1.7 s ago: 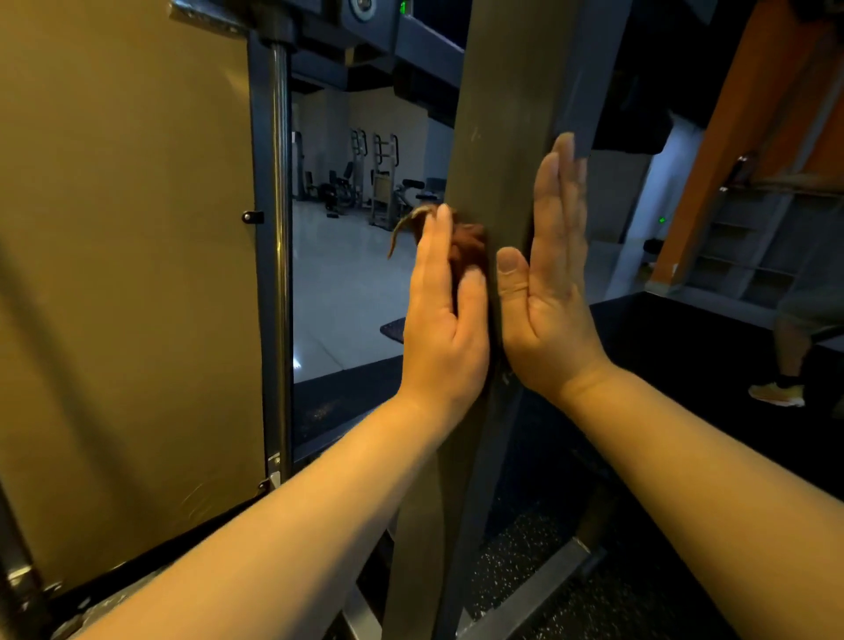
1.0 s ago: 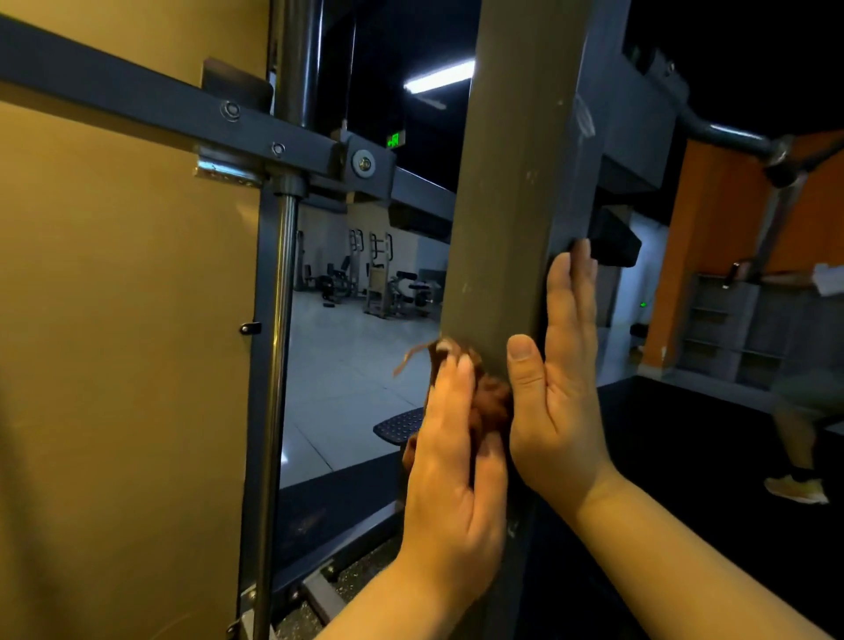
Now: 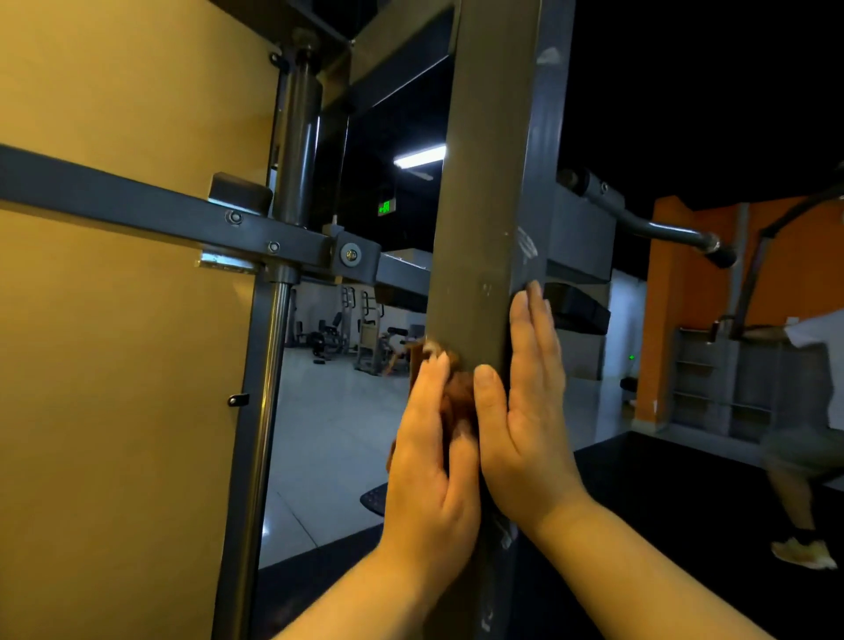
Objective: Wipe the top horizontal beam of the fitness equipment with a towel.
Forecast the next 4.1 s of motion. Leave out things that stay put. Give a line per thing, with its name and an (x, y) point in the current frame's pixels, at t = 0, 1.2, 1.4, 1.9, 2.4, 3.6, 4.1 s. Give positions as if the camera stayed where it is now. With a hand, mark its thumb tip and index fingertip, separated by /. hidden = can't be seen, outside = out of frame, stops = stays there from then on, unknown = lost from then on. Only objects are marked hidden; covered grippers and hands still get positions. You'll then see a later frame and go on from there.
brown towel: (452, 392) (466, 277) (482, 323) (478, 336) (495, 248) (461, 391) (543, 376)
left hand: (466, 424)/(442, 356) (479, 288)/(465, 232) (488, 344)/(482, 275) (479, 356)/(477, 284) (497, 265)/(489, 204) (457, 401)/(443, 349) (423, 444)/(421, 395)
right hand: (484, 364)/(520, 293) (493, 372)/(524, 302) (491, 371)/(518, 304) (493, 377)/(522, 303) (492, 377)/(524, 305) (488, 381)/(521, 308) (560, 398)/(593, 346)

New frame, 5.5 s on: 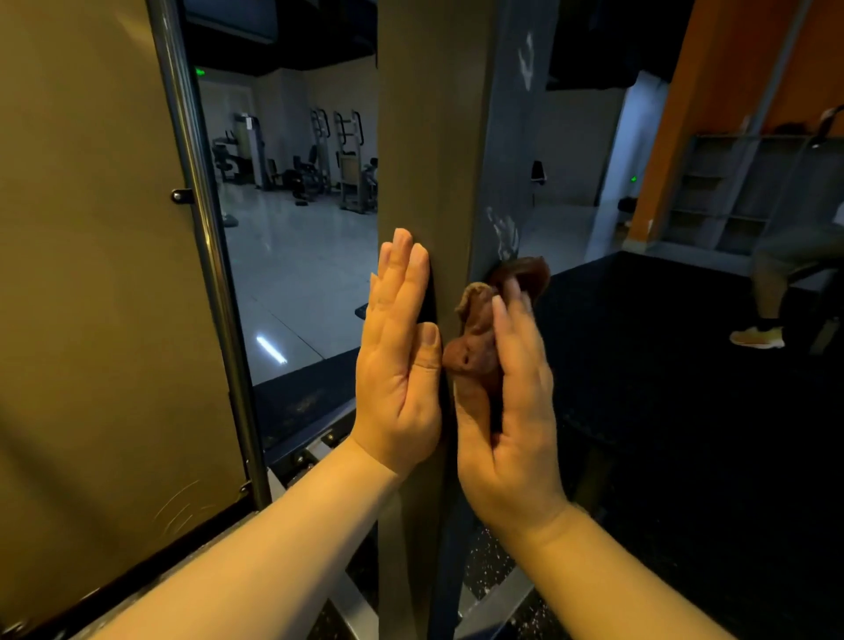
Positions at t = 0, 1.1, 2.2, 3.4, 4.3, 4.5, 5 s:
brown towel: (480, 337) (486, 371) (500, 313) (499, 305) (510, 249) (523, 173) (522, 177)
left hand: (431, 318)/(417, 254) (445, 287)/(435, 214) (442, 294)/(431, 224) (432, 219)/(411, 144) (457, 173)/(438, 85) stops
right hand: (462, 373)/(500, 300) (465, 397)/(518, 324) (487, 337)/(533, 275) (484, 325)/(533, 251) (494, 281)/(544, 194) (511, 204)/(578, 115) (510, 216)/(558, 126)

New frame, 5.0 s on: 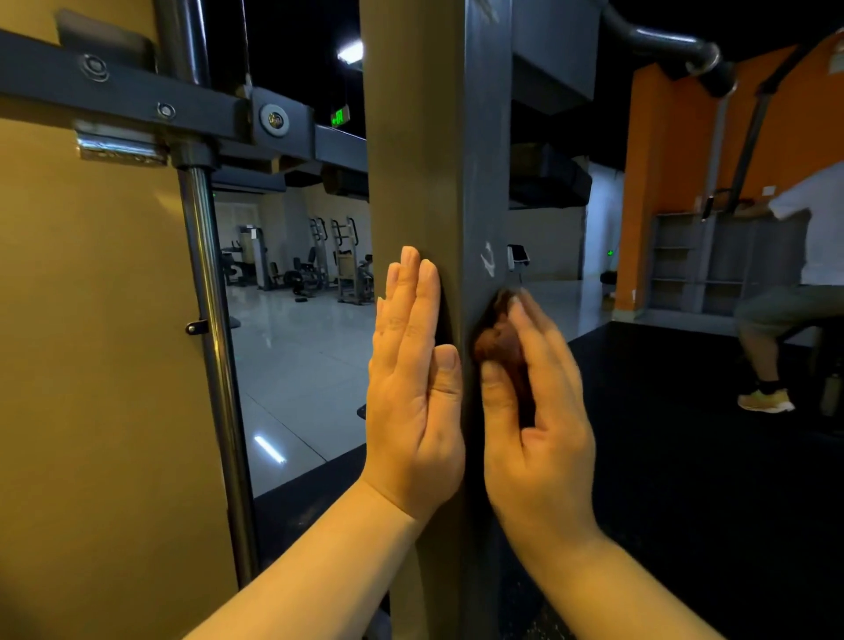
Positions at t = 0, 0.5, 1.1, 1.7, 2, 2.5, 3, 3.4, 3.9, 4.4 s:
brown towel: (497, 340) (492, 358) (503, 424) (491, 389) (481, 394) (482, 307) (487, 334) (502, 299) (481, 319) (488, 296)
left hand: (443, 341)/(421, 274) (445, 341)/(420, 275) (440, 345)/(422, 279) (443, 345)/(421, 275) (442, 344)/(423, 275) (429, 261)/(414, 200) (430, 278)/(411, 212) (430, 278)/(410, 211) (409, 228)/(403, 180) (419, 233)/(403, 163)
right hand: (492, 372)/(520, 302) (482, 387)/(513, 322) (494, 452)/(521, 382) (478, 421)/(519, 339) (472, 425)/(506, 343) (478, 344)/(490, 262) (482, 353)/(497, 279) (484, 319)/(510, 254) (464, 348)/(492, 266) (476, 325)/(504, 236)

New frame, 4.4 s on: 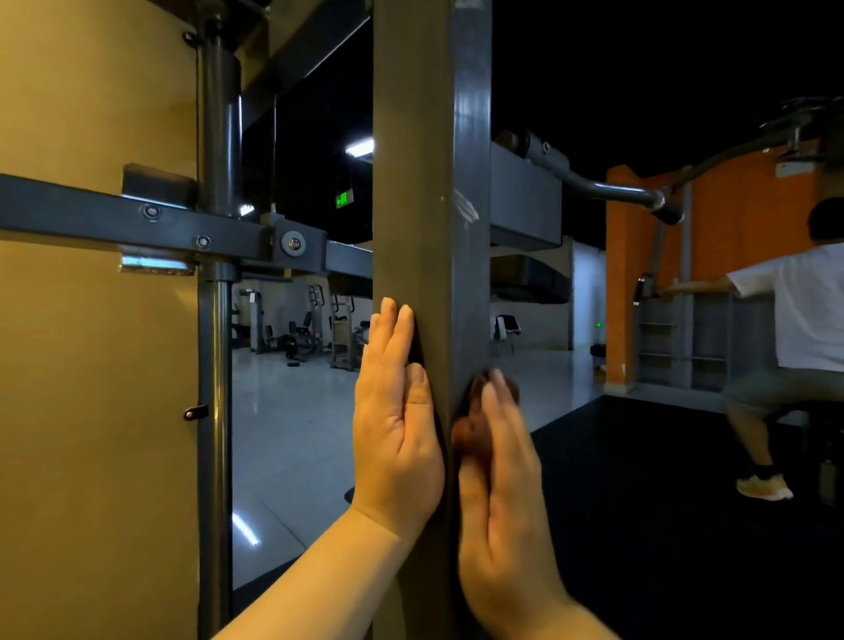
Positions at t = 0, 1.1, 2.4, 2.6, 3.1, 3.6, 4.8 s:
brown towel: (472, 429) (464, 280) (470, 251) (479, 196) (478, 228) (478, 276) (449, 149)
left hand: (414, 368)/(403, 313) (420, 299)/(426, 246) (421, 262)/(419, 193) (419, 259)/(418, 192) (420, 262)/(419, 195) (420, 261)/(418, 194) (422, 260)/(403, 194)
right hand: (462, 454)/(485, 378) (456, 312)/(461, 230) (468, 280)/(466, 212) (476, 226)/(481, 159) (478, 260)/(481, 194) (476, 306)/(478, 235) (424, 198)/(417, 138)

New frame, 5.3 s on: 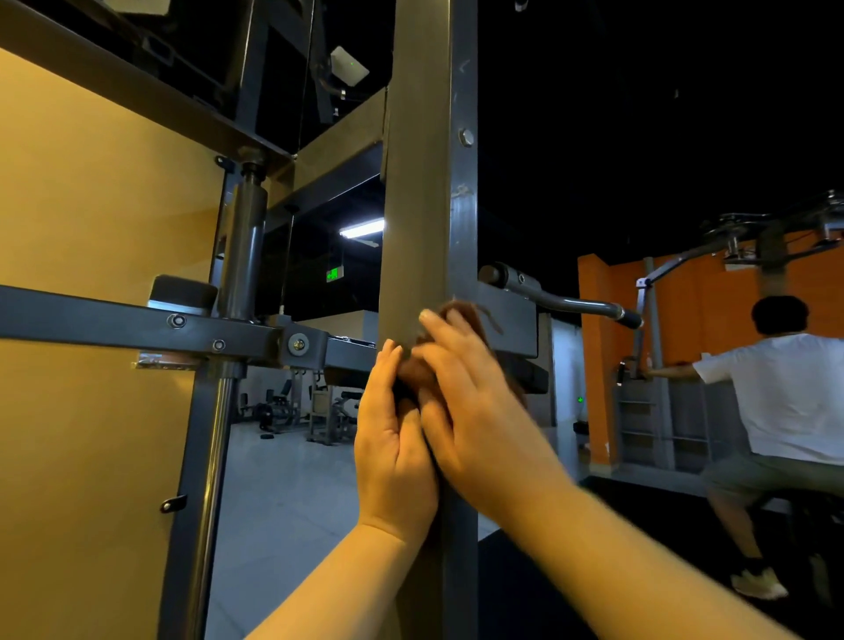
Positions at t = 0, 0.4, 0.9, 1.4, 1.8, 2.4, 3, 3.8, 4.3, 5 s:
brown towel: (433, 359) (438, 306) (455, 351) (447, 433) outside outside outside outside outside outside
left hand: (413, 400)/(397, 347) (412, 442)/(401, 385) (412, 443)/(404, 385) (416, 568)/(399, 499) (410, 622)/(398, 554) outside outside outside outside outside
right hand: (420, 393)/(410, 343) (425, 339)/(422, 285) (452, 364)/(470, 299) (442, 458)/(459, 390) outside outside outside outside outside outside

